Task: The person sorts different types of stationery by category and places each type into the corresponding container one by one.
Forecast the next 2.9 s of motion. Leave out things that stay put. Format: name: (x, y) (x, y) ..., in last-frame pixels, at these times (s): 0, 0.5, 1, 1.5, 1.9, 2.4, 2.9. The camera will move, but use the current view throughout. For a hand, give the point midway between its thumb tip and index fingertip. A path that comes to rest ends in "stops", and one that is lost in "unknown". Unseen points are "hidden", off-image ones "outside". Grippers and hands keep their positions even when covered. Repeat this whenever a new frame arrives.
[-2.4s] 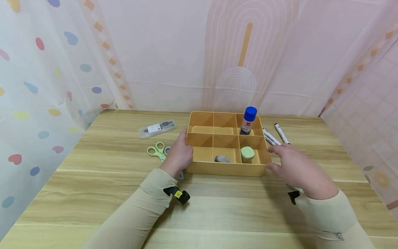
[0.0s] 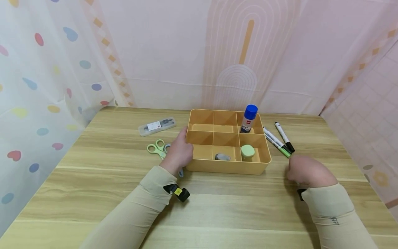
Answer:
small grey-white eraser: hidden hidden hidden (282, 149) (270, 145) (260, 140) (238, 141)
right hand: (283, 175) (281, 166) (278, 155) (270, 148) (258, 145) (248, 140) (229, 140)

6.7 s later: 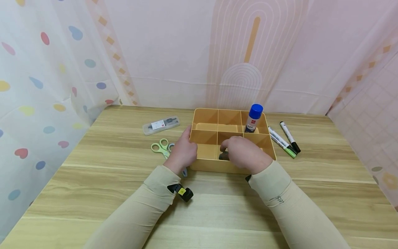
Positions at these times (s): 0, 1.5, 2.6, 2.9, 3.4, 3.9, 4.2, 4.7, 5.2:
right hand: (214, 154) (214, 152) (217, 147) (220, 146) (241, 135) (269, 126) (276, 128) (281, 136) (282, 142)

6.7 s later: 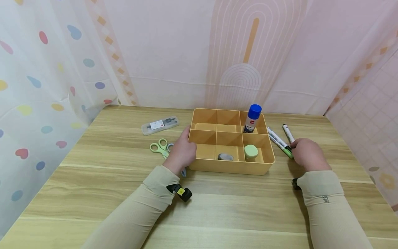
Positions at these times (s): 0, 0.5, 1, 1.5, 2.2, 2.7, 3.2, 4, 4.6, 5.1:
white marker with black cap: (290, 138) (289, 136) (286, 133) (283, 126) (281, 120) (278, 119) (269, 120) (254, 126) (251, 129) (249, 130)
right hand: (282, 148) (285, 148) (286, 141) (281, 135) (280, 130) (277, 128) (269, 128) (257, 134) (255, 136) (254, 136)

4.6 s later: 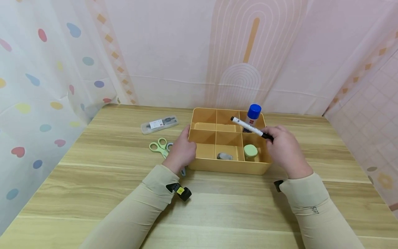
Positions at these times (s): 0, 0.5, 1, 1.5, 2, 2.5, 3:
white marker with black cap: (252, 129) (250, 129) (248, 130) (247, 132) (245, 133) (243, 134) (242, 134)
right hand: (255, 135) (253, 136) (251, 137) (250, 138) (248, 139) (246, 140) (245, 141)

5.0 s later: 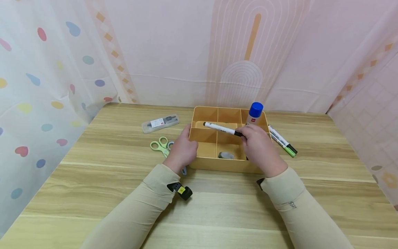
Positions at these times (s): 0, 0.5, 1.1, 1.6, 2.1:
white marker with black cap: hidden (224, 129) (233, 126) stops

